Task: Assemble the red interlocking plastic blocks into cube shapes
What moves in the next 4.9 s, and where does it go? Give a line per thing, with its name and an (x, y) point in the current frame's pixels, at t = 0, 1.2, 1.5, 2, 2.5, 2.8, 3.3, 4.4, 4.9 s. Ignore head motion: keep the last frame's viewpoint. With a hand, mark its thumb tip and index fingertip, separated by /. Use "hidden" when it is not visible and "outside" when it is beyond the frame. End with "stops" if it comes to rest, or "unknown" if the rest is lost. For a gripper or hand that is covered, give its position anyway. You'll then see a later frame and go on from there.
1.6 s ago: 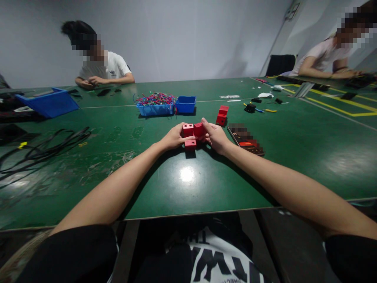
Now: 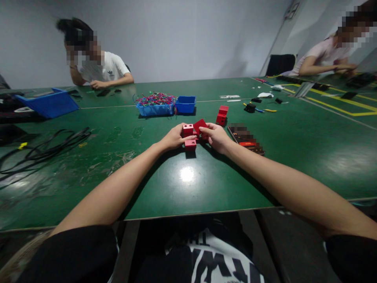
red plastic block: (200, 127) (206, 124) (204, 127) (205, 127) (204, 128) (204, 128) (205, 124) (198, 128) (192, 132)
left hand: (196, 138)/(192, 130) (197, 138)/(191, 132) (197, 137)/(191, 132) (197, 138)/(191, 131) (197, 138)/(192, 131) (197, 137)/(192, 131) (197, 137)/(192, 131) (192, 133)/(190, 129) (190, 132)/(188, 129)

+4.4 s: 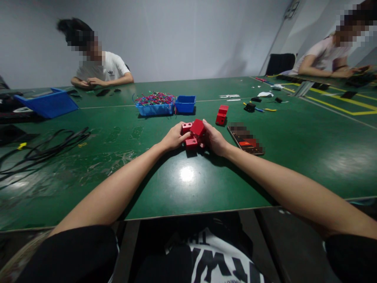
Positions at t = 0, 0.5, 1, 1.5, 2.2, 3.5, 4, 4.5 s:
red plastic block: (198, 128) (192, 131) (196, 164) (198, 174) (196, 166) (192, 131) stops
left hand: (191, 133)/(190, 129) (190, 132)/(188, 129) (189, 132)/(188, 129) (189, 130)/(187, 125) (186, 127)/(184, 118) (187, 134)/(187, 117) stops
right hand: (202, 118)/(192, 130) (198, 125)/(188, 122) (190, 137)/(185, 126) (188, 165)/(186, 158) (199, 178)/(183, 161) (194, 128)/(195, 124) (194, 130)/(196, 123) (193, 131)/(195, 125)

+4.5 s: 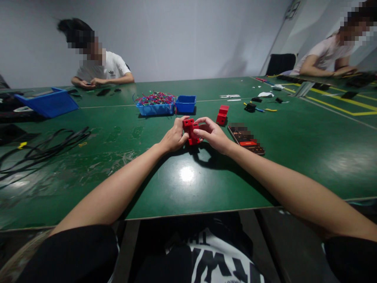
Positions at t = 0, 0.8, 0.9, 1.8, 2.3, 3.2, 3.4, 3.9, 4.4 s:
right hand: (193, 131)/(195, 125) (193, 131)/(195, 126) (192, 132)/(195, 126) (194, 129)/(195, 125) (191, 135)/(191, 122) (197, 140)/(192, 131) (197, 140)/(194, 131) (199, 140)/(197, 131) (198, 140)/(198, 132)

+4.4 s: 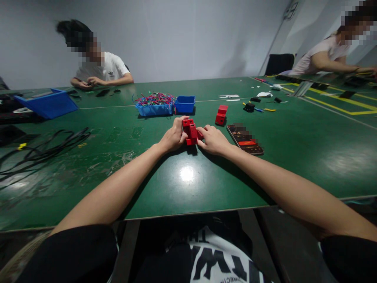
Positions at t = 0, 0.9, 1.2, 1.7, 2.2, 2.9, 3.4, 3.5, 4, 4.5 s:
red plastic block: (200, 134) (205, 130) (203, 131) (202, 129) (204, 128) (202, 124) (204, 127) (203, 127) stops
right hand: (197, 140)/(197, 132) (208, 119)/(206, 129) (205, 116)/(204, 129) (200, 134)/(202, 126) (209, 130)/(207, 126) (201, 129)/(203, 124) (200, 135)/(199, 126) (200, 135)/(198, 127) (199, 134)/(196, 123) (195, 128)/(198, 128)

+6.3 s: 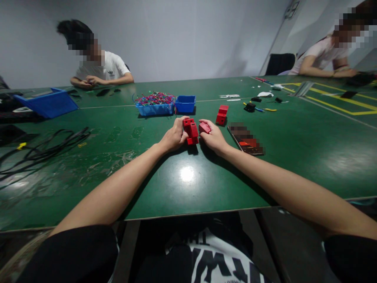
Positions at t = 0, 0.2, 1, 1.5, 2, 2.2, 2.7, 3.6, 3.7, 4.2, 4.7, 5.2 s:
left hand: (185, 135)/(189, 118) (186, 134)/(189, 118) (186, 135)/(189, 118) (186, 134)/(189, 118) (186, 134)/(189, 118) (186, 134)/(189, 118) (186, 134)/(189, 118) (186, 134)/(189, 118) (186, 134)/(189, 118) (187, 132)/(187, 122) (185, 131)/(186, 126) (184, 130)/(185, 128)
right hand: (202, 135)/(198, 123) (201, 136)/(198, 125) (200, 138)/(199, 125) (198, 133)/(198, 127) (197, 129)/(201, 129) (196, 127)/(204, 127) (195, 132)/(203, 122) (196, 127)/(203, 127) (197, 122)/(202, 129) (211, 111)/(202, 121) (199, 133)/(203, 122) (198, 123)/(202, 119)

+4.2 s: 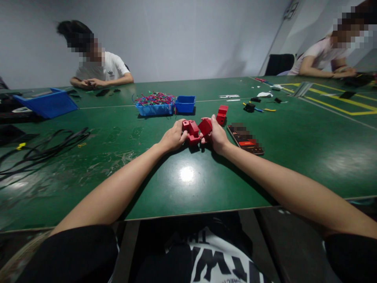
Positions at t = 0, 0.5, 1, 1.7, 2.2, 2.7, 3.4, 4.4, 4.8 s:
red plastic block: (205, 127) (207, 126) (207, 119) (202, 126) (197, 131) stops
left hand: (187, 132)/(187, 122) (184, 130)/(186, 126) (184, 130)/(185, 128) (190, 134)/(189, 121) (190, 133)/(190, 119) (189, 132)/(190, 119) (188, 132)/(190, 114) (195, 131)/(196, 131) (195, 130)/(197, 132)
right hand: (211, 111)/(202, 121) (199, 133)/(203, 122) (198, 123)/(202, 119) (187, 141)/(187, 124) (189, 140)/(187, 123) (192, 141)/(189, 124) (191, 140)/(190, 123) stops

